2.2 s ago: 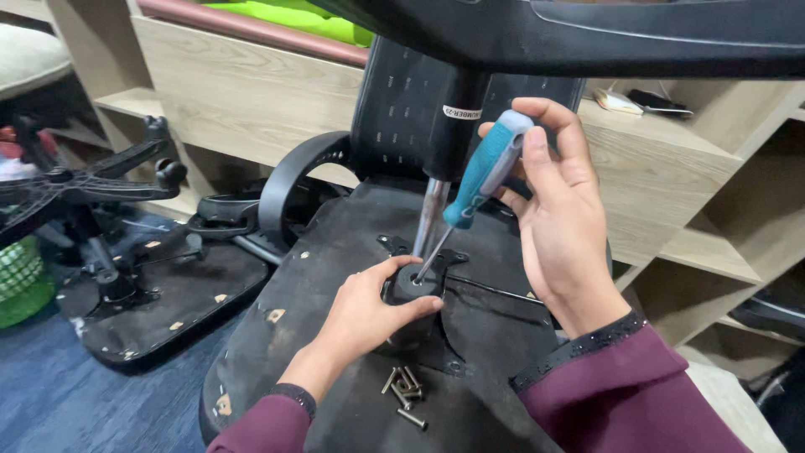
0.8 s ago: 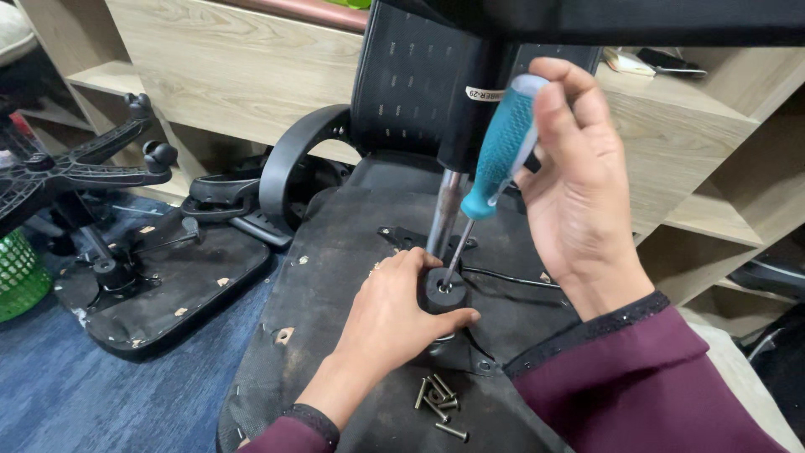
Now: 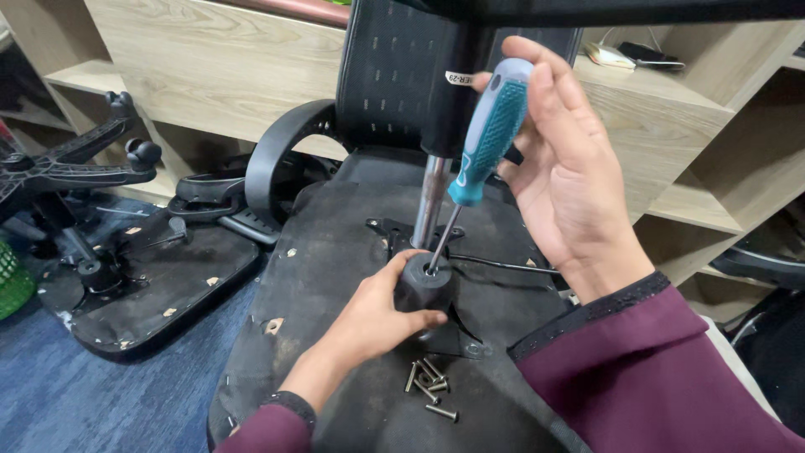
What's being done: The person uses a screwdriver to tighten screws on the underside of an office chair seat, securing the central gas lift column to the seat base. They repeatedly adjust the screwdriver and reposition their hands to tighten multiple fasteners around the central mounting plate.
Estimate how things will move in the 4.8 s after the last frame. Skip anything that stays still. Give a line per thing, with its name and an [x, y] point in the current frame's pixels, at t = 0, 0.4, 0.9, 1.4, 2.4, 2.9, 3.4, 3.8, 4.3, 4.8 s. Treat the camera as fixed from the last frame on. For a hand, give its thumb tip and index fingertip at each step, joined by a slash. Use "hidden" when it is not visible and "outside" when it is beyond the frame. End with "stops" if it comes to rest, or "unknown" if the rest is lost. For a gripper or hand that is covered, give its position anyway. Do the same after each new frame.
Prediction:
left hand: [442, 320]/[430, 258] [460, 314]/[401, 258] [458, 309]/[416, 252] [448, 304]/[420, 262] [439, 318]/[432, 263] [448, 312]/[417, 239] [458, 306]/[435, 264] [452, 303]/[435, 262] [444, 311]/[439, 271] [455, 304]/[425, 246]
right hand: [537, 85]/[521, 56] [534, 90]/[518, 44] [530, 90]/[508, 32] [502, 90]/[511, 39] [514, 106]/[544, 54] [545, 98]/[519, 35] [514, 95]/[538, 60] [540, 83]/[533, 37] [537, 85]/[515, 36] [509, 97]/[521, 43]

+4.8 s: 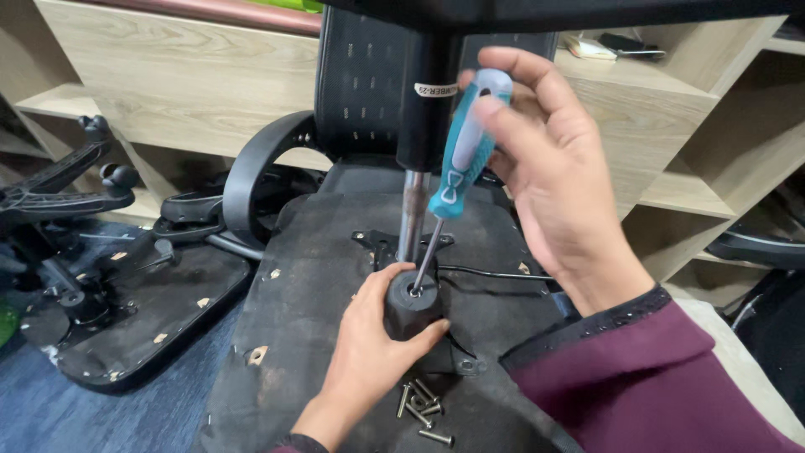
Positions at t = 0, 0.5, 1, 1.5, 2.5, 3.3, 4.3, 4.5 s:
left hand: [442, 324]/[407, 265] [439, 330]/[423, 273] [443, 318]/[413, 274] [445, 312]/[420, 277] [444, 314]/[421, 279] [443, 313]/[419, 277] [452, 312]/[422, 275] [439, 305]/[430, 271]
right hand: [474, 112]/[485, 53] [505, 124]/[496, 49] [497, 89]/[474, 43] [483, 99]/[477, 60] [483, 109]/[490, 62] [468, 102]/[479, 60] [465, 114]/[486, 63] [524, 91]/[502, 46]

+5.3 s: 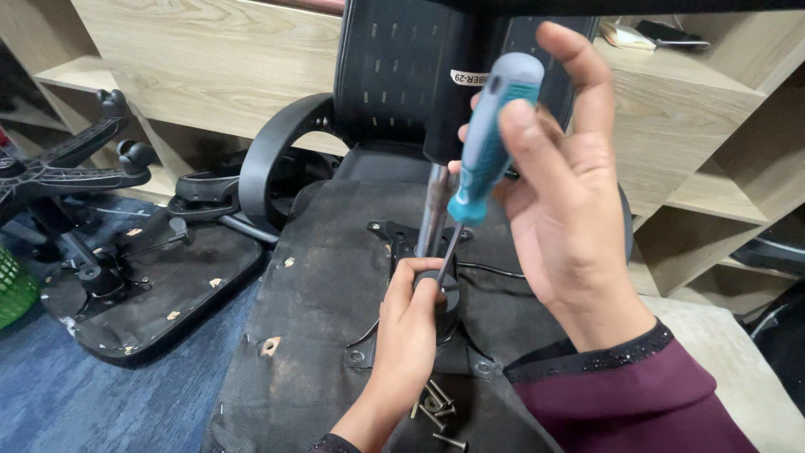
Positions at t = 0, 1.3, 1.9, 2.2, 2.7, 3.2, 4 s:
teal and gray screwdriver: [481, 170] [505, 175] [514, 181] [514, 183] [500, 175] [499, 172] [496, 187]
left hand: [427, 284]/[441, 272] [459, 314]/[446, 286] stops
right hand: [514, 115]/[539, 38] [538, 103]/[546, 47] [527, 106]/[549, 60] [611, 90]/[560, 52] [497, 127]/[555, 59] [566, 114]/[544, 33] [492, 125]/[528, 47]

